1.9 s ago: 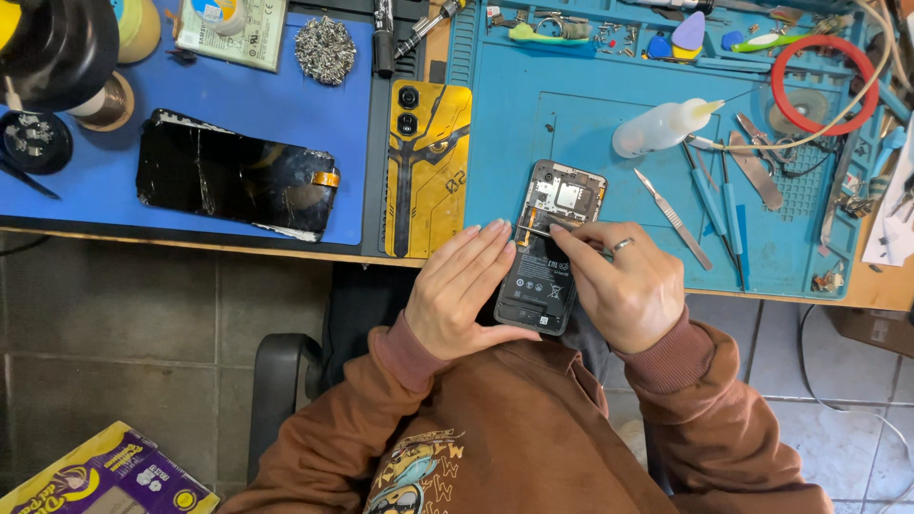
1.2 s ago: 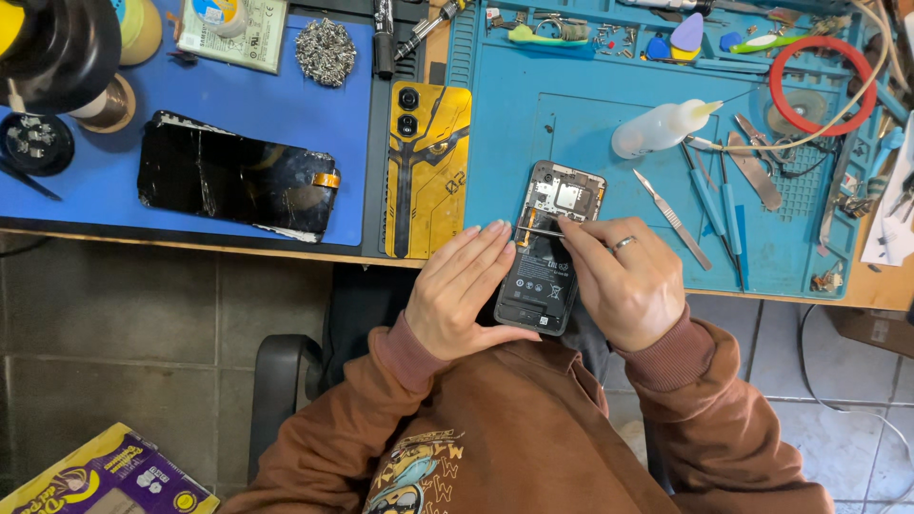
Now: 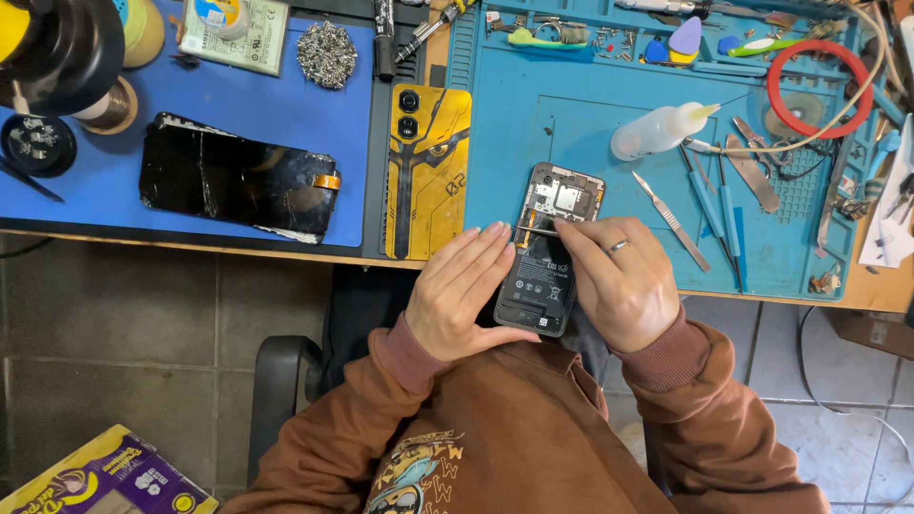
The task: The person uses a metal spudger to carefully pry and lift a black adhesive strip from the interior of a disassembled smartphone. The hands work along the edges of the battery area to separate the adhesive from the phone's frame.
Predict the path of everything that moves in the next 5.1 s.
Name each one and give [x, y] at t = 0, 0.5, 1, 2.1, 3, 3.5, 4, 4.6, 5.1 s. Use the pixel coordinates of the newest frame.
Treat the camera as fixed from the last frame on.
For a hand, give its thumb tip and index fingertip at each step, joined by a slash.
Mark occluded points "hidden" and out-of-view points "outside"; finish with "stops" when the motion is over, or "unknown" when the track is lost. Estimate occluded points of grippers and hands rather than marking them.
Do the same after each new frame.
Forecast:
metal tweezers (prying tool): [567, 238] [569, 237] [565, 255] [566, 318] [593, 370] [620, 398] [634, 399] [626, 350] [566, 296]
right hand: [575, 233]/[562, 231] [577, 234]/[564, 234] [576, 254]/[571, 250] [558, 315]/[556, 311] [574, 367]/[564, 361] [581, 387]/[591, 396] [577, 391]/[594, 396] [605, 344]/[596, 342] [564, 303]/[548, 307]

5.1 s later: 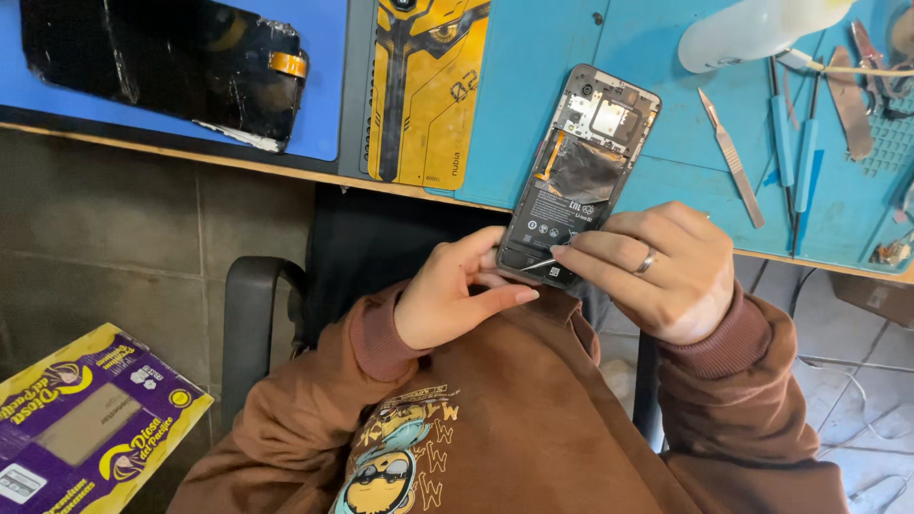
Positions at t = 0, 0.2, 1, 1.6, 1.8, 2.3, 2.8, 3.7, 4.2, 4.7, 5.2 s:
disassembled smartphone with exposed battery: [578, 180] [578, 178] [576, 179] [571, 167] [571, 168] [570, 166] [568, 171] [608, 192] [619, 174] [610, 163] [603, 159]
metal tweezers (prying tool): [593, 246] [586, 244] [580, 246] [572, 242] [575, 242] [570, 240] [576, 246] [683, 244] [667, 212] [612, 151] [596, 136]
left hand: [534, 292]/[541, 243] [534, 279]/[541, 233] [533, 271]/[542, 237] [524, 259]/[533, 230] [525, 260]/[534, 232] [526, 260]/[536, 227] [529, 267]/[534, 225] [544, 195]/[557, 182] [543, 228]/[546, 102] [549, 216]/[541, 95] [545, 213]/[532, 83]
right hand: [590, 254]/[567, 256] [583, 254]/[561, 253] [569, 264]/[551, 254] [562, 256]/[540, 243] [571, 250]/[550, 240] [558, 256]/[545, 243] [571, 250]/[551, 241] [681, 243]/[676, 232] [658, 211]/[666, 190] [604, 140]/[600, 132] [606, 120]/[589, 123]

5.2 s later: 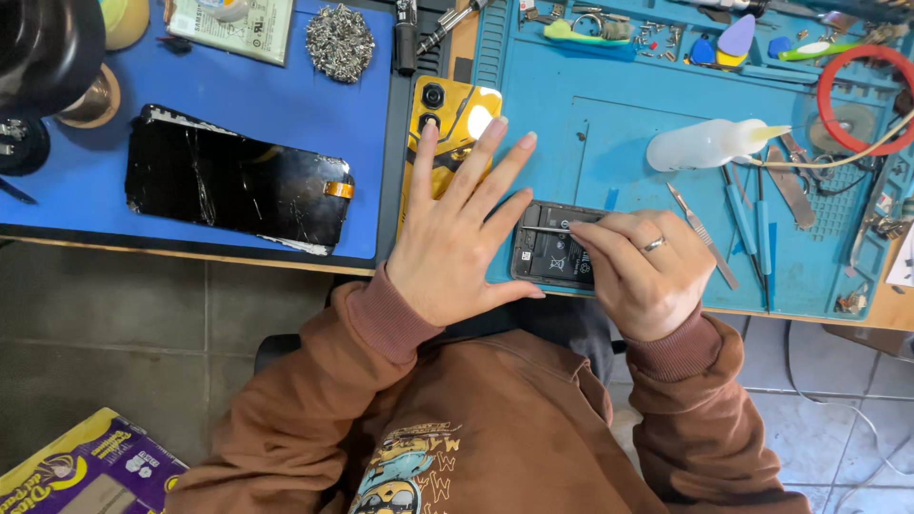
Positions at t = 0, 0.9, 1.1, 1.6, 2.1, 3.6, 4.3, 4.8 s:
disassembled smartphone with exposed battery: [593, 250] [581, 246] [582, 247] [584, 247] [584, 247] [586, 249] [576, 245] [574, 245]

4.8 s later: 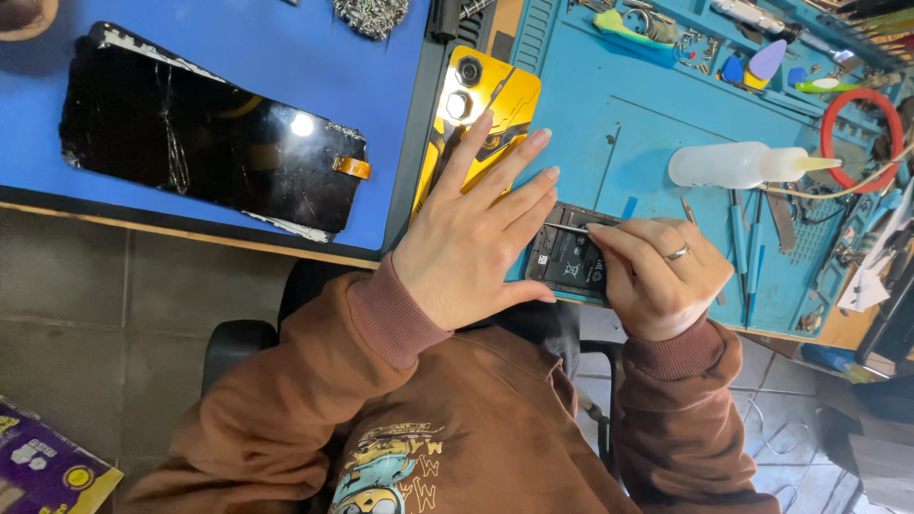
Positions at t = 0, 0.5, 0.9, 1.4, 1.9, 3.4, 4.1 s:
left hand: [559, 298]/[554, 191] [582, 299]/[558, 198] [571, 303]/[558, 202] [567, 303]/[557, 200] stops
right hand: [614, 217]/[597, 228] [633, 225]/[596, 226] [624, 223]/[599, 227] [620, 222]/[598, 230] [614, 216]/[598, 224] stops

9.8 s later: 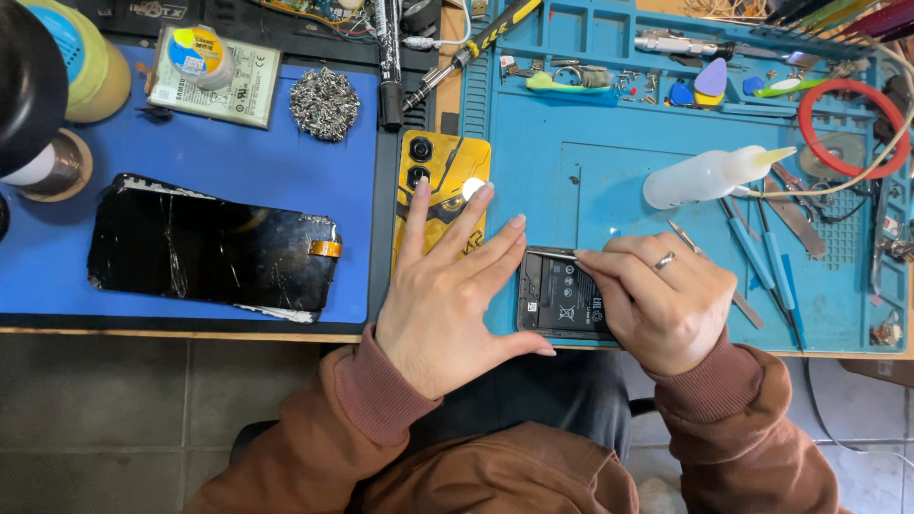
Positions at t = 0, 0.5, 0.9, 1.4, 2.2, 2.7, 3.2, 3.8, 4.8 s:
metal tweezers (prying tool): [594, 260] [594, 259] [594, 260] [595, 259] [591, 292] [591, 333] [591, 301] stops
right hand: [595, 246]/[586, 258] [596, 247]/[586, 258] [595, 248]/[585, 259] [599, 245]/[587, 258] [608, 296]/[598, 273] [588, 335]/[596, 331] [597, 298]/[601, 298] stops

